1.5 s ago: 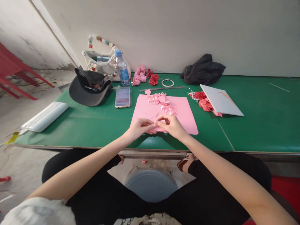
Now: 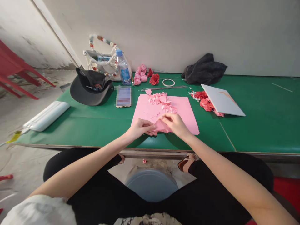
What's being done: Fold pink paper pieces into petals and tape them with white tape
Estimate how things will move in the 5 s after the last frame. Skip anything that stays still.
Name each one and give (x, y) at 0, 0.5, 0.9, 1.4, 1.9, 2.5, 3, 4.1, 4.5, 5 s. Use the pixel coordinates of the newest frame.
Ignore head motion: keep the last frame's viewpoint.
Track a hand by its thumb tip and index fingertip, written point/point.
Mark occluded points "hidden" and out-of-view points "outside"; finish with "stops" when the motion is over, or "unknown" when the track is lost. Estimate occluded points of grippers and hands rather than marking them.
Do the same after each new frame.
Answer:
pink paper petal piece: (160, 125) (156, 124) (156, 123) (156, 122) (155, 124) (155, 124) (154, 122) (154, 124) (154, 122) (155, 122)
left hand: (159, 127)/(158, 129) (156, 121)/(157, 123) (155, 120)/(156, 122) (156, 120)/(157, 120) (155, 121)/(155, 122) (156, 122)/(156, 123) (154, 120)/(153, 121) stops
right hand: (159, 119)/(159, 121) (158, 123)/(156, 124) (158, 121)/(156, 118) (157, 121)/(157, 122) (155, 123)/(156, 124) (155, 124)/(157, 124) (158, 123)/(153, 119) (156, 128)/(156, 129) (155, 126)/(157, 124) (156, 125)/(159, 124)

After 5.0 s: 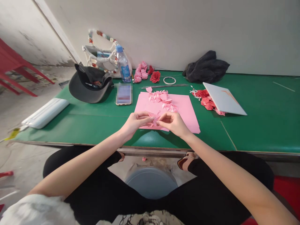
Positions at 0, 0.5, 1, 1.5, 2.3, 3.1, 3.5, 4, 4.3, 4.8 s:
left hand: (155, 120)/(154, 118) (157, 125)/(153, 123) (158, 129)/(157, 129) (159, 124)/(160, 126) (159, 123)/(161, 124) (155, 120)/(157, 117) (155, 124)/(154, 117) (156, 120)/(157, 120) (156, 119)/(154, 120) (157, 121)/(155, 121)
right hand: (157, 123)/(159, 123) (155, 123)/(160, 115) (158, 120)/(157, 118) (161, 120)/(157, 122) (158, 120)/(160, 116) (160, 126)/(154, 125) (158, 123)/(156, 124) (156, 125)/(156, 125) (157, 123)/(161, 119) (157, 123)/(161, 120)

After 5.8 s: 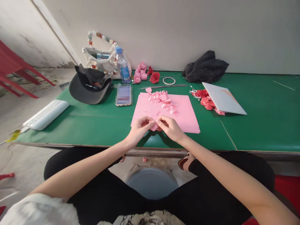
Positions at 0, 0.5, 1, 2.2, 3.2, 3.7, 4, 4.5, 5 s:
pink paper petal piece: (156, 123) (155, 122) (155, 123) (177, 103) stops
pink paper petal piece: hidden hidden hidden (152, 121) (158, 120) (158, 119) (159, 125) stops
left hand: (157, 122)/(156, 124) (155, 120)/(154, 124) (156, 121)/(154, 125) (148, 120)/(151, 115) (156, 119)/(156, 120) (157, 123)/(156, 122) (159, 126)/(158, 126) stops
right hand: (155, 122)/(157, 127) (154, 123)/(158, 128) (150, 128)/(156, 132) (155, 125)/(151, 117) (158, 119)/(162, 118) (159, 119)/(158, 113) (156, 122)/(156, 121) stops

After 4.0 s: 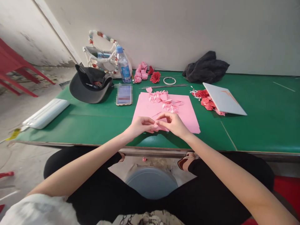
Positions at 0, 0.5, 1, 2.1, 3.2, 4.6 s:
left hand: (159, 126)/(158, 126) (160, 125)/(160, 127) (160, 126)/(160, 127) (158, 122)/(157, 123) (156, 119)/(155, 121) (156, 121)/(153, 120)
right hand: (156, 122)/(156, 121) (156, 121)/(157, 121) (156, 121)/(157, 123) (157, 119)/(161, 117) (157, 121)/(157, 120) (159, 127)/(155, 124)

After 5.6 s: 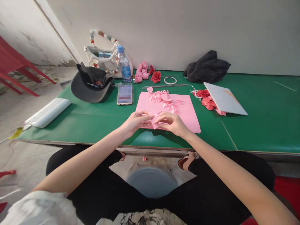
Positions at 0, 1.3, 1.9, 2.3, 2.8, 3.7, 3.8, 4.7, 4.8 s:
left hand: (153, 117)/(150, 116) (159, 126)/(156, 125) (156, 125)/(157, 125) (161, 124)/(160, 127) (159, 123)/(161, 124) (160, 123)/(161, 127) (160, 123)/(161, 127) (159, 121)/(156, 125) (158, 121)/(156, 125)
right hand: (157, 127)/(156, 124) (157, 124)/(169, 120) (158, 119)/(158, 118) (160, 120)/(159, 121) (161, 120)/(157, 121) (158, 120)/(158, 122) (158, 119)/(158, 122) (158, 121)/(158, 124) (156, 121)/(159, 125)

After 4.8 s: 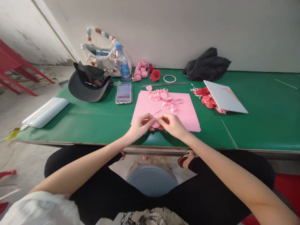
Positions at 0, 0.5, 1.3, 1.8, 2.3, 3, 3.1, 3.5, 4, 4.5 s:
pink paper petal piece: (156, 123) (156, 122) (167, 106) (164, 102) stops
small pink paper square: hidden hidden (156, 117) (155, 111) (160, 116) (159, 120) (160, 120) (162, 122) stops
left hand: (158, 120)/(155, 124) (157, 119)/(154, 121) (152, 120)/(154, 118) (151, 118)/(154, 113) (157, 118)/(155, 119) (158, 121)/(156, 122) (159, 122)/(155, 123) (159, 123)/(159, 124) stops
right hand: (155, 120)/(158, 124) (157, 119)/(157, 121) (165, 107)/(167, 101) (162, 115)/(159, 116) (162, 112)/(164, 110) (159, 116)/(161, 116) (157, 117)/(157, 115) (158, 118)/(158, 117) stops

